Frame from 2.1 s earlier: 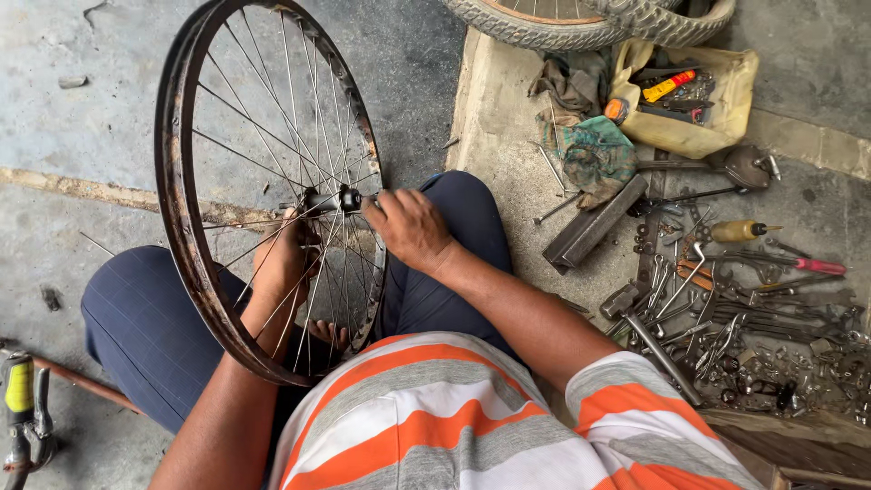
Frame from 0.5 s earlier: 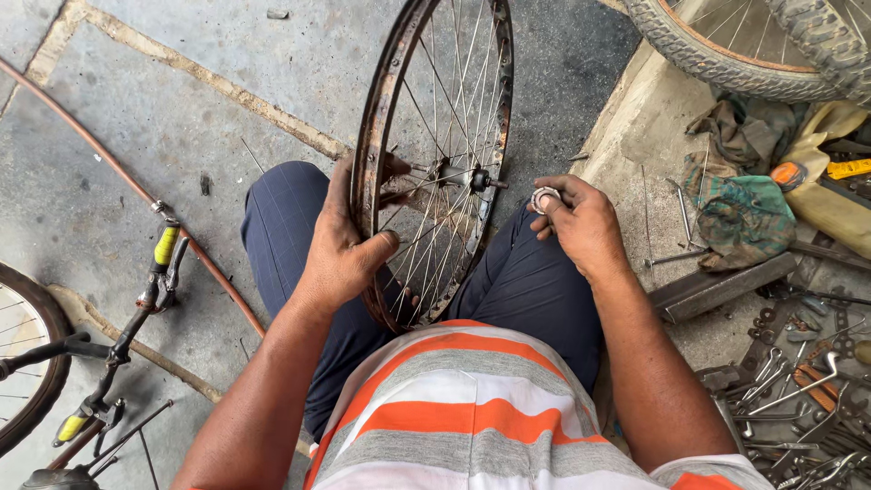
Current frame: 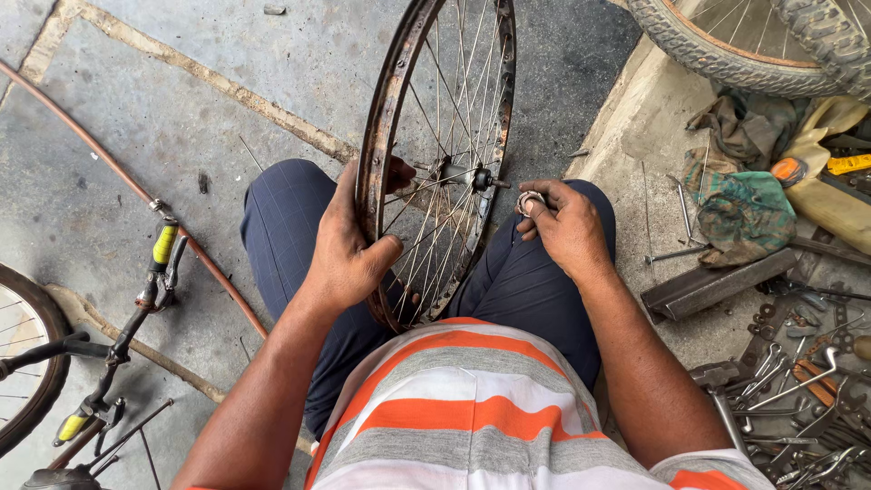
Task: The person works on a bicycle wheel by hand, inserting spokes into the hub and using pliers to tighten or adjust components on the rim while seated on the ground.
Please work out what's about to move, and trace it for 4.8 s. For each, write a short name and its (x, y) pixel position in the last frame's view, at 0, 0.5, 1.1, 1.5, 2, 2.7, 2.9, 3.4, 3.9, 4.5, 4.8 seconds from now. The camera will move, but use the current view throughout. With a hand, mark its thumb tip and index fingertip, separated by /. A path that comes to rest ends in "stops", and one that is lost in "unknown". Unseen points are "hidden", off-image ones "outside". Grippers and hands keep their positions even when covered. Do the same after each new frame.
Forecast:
rusty spoked bicycle wheel: (437, 157) (432, 156) (435, 155) (427, 152) (424, 155) (423, 154) (425, 154) (421, 151) (414, 145) (439, 147) (438, 150)
round metal spoke wrench: (531, 203) (526, 203) (500, 193) (437, 184) (424, 183) (425, 175) (418, 180) (373, 201) (360, 199) (397, 111) (391, 112)
left hand: (389, 242)/(391, 162) (391, 240)/(404, 186) (392, 232)/(399, 180) (351, 189)/(357, 161) (347, 192)/(347, 163) (347, 196)/(348, 167) (349, 194)/(351, 168) (343, 192)/(346, 165) (334, 191)/(336, 161) (373, 84)/(377, 66) (369, 91)/(373, 73)
right hand: (527, 202)/(522, 190) (523, 201)/(520, 189) (500, 206)/(505, 187) (428, 207)/(438, 187) (413, 207)/(425, 187) (411, 203)/(429, 179) (407, 204)/(425, 180) (371, 218)/(382, 196) (357, 207)/(353, 185) (395, 109)/(390, 111) (386, 106)/(404, 111)

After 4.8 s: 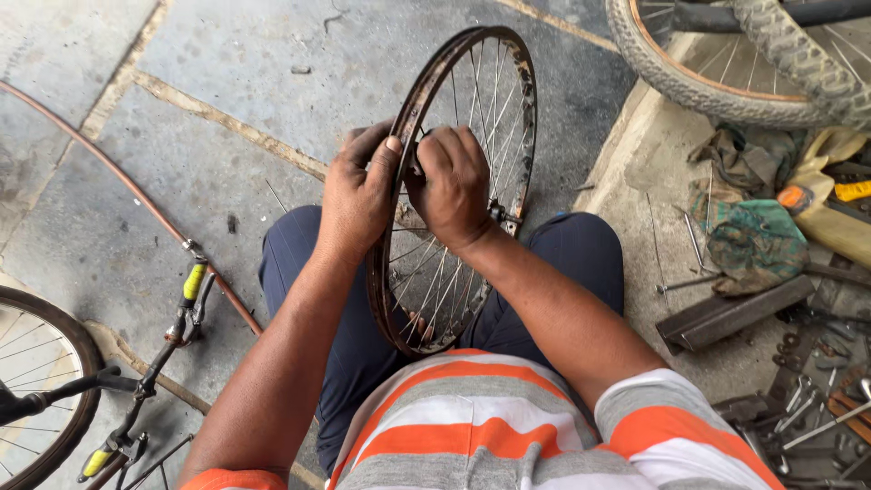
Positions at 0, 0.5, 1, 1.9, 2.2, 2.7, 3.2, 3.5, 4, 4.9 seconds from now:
round metal spoke wrench: (411, 158) (405, 159) (409, 160) (412, 153) (412, 153) (417, 146) (444, 171) (456, 195) (476, 175) (408, 159)
left hand: (391, 141)/(396, 126) (385, 143)/(388, 129) (384, 144)/(381, 166) (387, 144)/(394, 140) (388, 144)/(393, 138) (383, 143)/(391, 137) (373, 142)/(385, 139) (374, 145)/(387, 141) (369, 141)/(382, 138) (381, 140)/(386, 136)
right hand: (407, 153)/(421, 157) (411, 164)/(417, 160) (418, 153)/(410, 165) (421, 159)/(419, 139) (419, 156)/(419, 136) (425, 140)/(434, 129) (441, 180)/(450, 167) (440, 217)/(463, 202) (458, 200)/(471, 178) (401, 174)/(410, 159)

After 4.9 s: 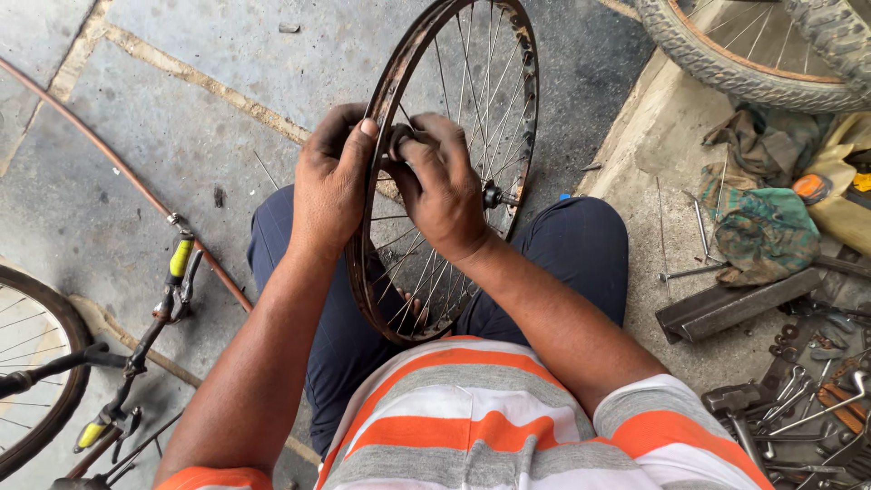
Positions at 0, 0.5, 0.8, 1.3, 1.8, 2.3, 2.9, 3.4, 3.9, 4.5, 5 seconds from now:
rusty spoked bicycle wheel: (446, 169) (450, 167) (448, 169) (437, 169) (423, 170) (454, 172) (471, 177) (479, 177) (478, 195) (468, 202) (458, 203)
round metal spoke wrench: (400, 142) (392, 136) (389, 140) (403, 115) (389, 135) (443, 192) (423, 177) (437, 171) (436, 196) (434, 222) (422, 213)
left hand: (370, 120)/(376, 116) (370, 121)/(376, 122) (369, 120)/(376, 122) (376, 94)/(381, 94) (353, 110)/(356, 108) (387, 159)/(379, 107) (405, 158)/(396, 119) (406, 157)/(397, 120) (395, 195)/(393, 181) (403, 217)/(401, 191) (397, 201)/(396, 175)
right hand: (392, 157)/(402, 142) (395, 144)/(402, 139) (398, 139)/(397, 138) (396, 129)/(410, 100) (391, 156)/(395, 136) (432, 174)/(434, 155) (426, 192)/(418, 157) (405, 171)/(432, 162) (436, 178)/(440, 158) (423, 200)/(411, 206) (422, 233)/(401, 207)

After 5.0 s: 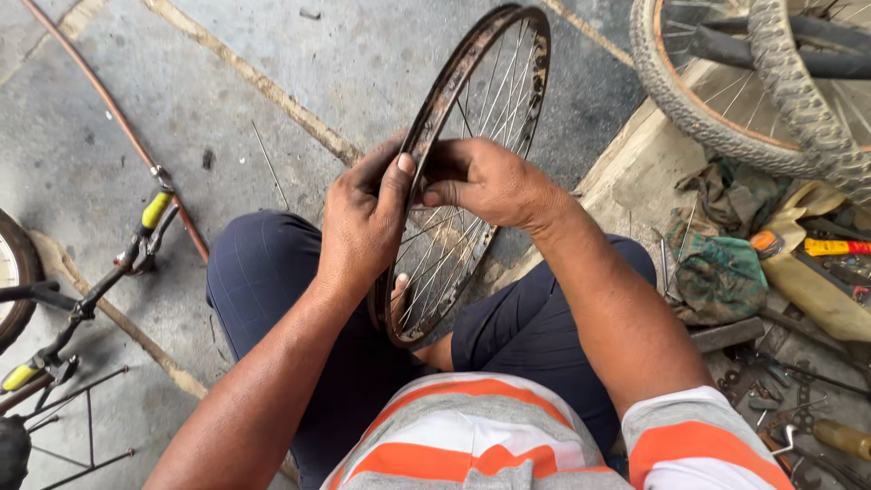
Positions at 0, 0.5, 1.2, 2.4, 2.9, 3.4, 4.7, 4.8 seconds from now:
rusty spoked bicycle wheel: (460, 177) (450, 178) (482, 188) (483, 175) stops
round metal spoke wrench: (422, 182) (414, 167) (546, 168) (461, 146) (455, 147) (438, 133) (425, 148) (434, 148)
left hand: (406, 160)/(408, 138) (391, 153)/(392, 143) (452, 200)/(454, 133) (415, 125)/(419, 100) (412, 127)/(413, 108) (400, 120)/(405, 102) (412, 122)/(414, 105) (416, 120)/(417, 100)
right hand: (421, 198)/(404, 171) (414, 177)/(423, 161) (556, 171)/(553, 161) (446, 166)/(460, 147) (440, 165)/(459, 145) (422, 153)/(445, 143) (437, 128)/(421, 128) (446, 147)/(442, 140)

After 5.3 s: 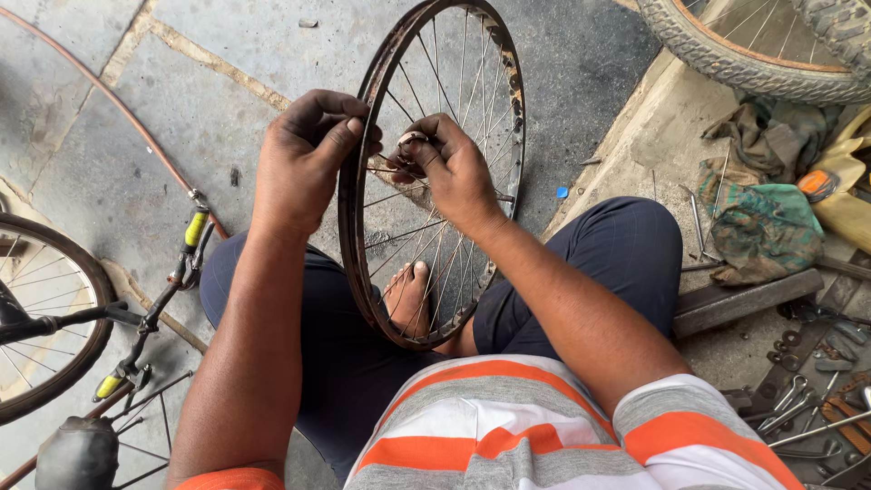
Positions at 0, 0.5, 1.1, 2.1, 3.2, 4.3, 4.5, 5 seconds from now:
rusty spoked bicycle wheel: (433, 174) (430, 172) (434, 177) (414, 184) (435, 182) (342, 193) stops
round metal spoke wrench: (412, 146) (444, 144) (442, 151) (409, 170) (489, 218) (532, 186) (503, 205) (489, 208)
thin metal spoke: (386, 170) (386, 170) (402, 176) (355, 196) hidden (448, 122) stops
left hand: (356, 121)/(358, 101) (375, 140)/(382, 141) (413, 203)/(416, 187) (363, 197)/(369, 200) (428, 199)/(440, 205) (227, 221)/(302, 202) (290, 226)/(303, 209) (308, 242)/(310, 202)
right hand: (412, 142)/(407, 141) (447, 140)/(439, 138) (446, 146)/(436, 145) (411, 167)/(400, 165) (482, 231)/(501, 230) (508, 186)/(524, 178) (484, 209)/(496, 204) (485, 208)/(475, 195)

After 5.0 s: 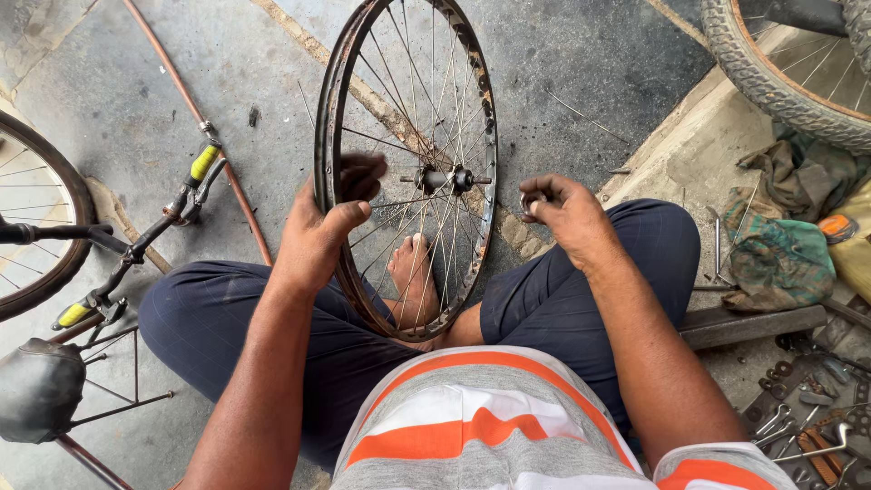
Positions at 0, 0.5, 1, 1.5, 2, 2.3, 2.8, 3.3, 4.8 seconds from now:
round metal spoke wrench: (532, 204) (445, 167) (385, 163) (359, 161) (349, 170) (348, 173) (354, 176) (353, 181) (481, 137)
left hand: (362, 207)/(367, 165) (330, 164)/(350, 153) (321, 162)/(325, 150) (316, 164)/(316, 142) (314, 164)/(327, 148) (321, 168)/(333, 151) (328, 171)/(325, 159) (320, 175)/(332, 198) (341, 178)/(317, 137)
right hand: (529, 203)/(520, 188) (446, 190)/(454, 169) (378, 187)/(388, 165) (358, 184)/(366, 162) (336, 187)/(348, 171) (346, 171)/(348, 153) (367, 180)/(359, 148) (346, 213)/(352, 158) (499, 126)/(490, 119)

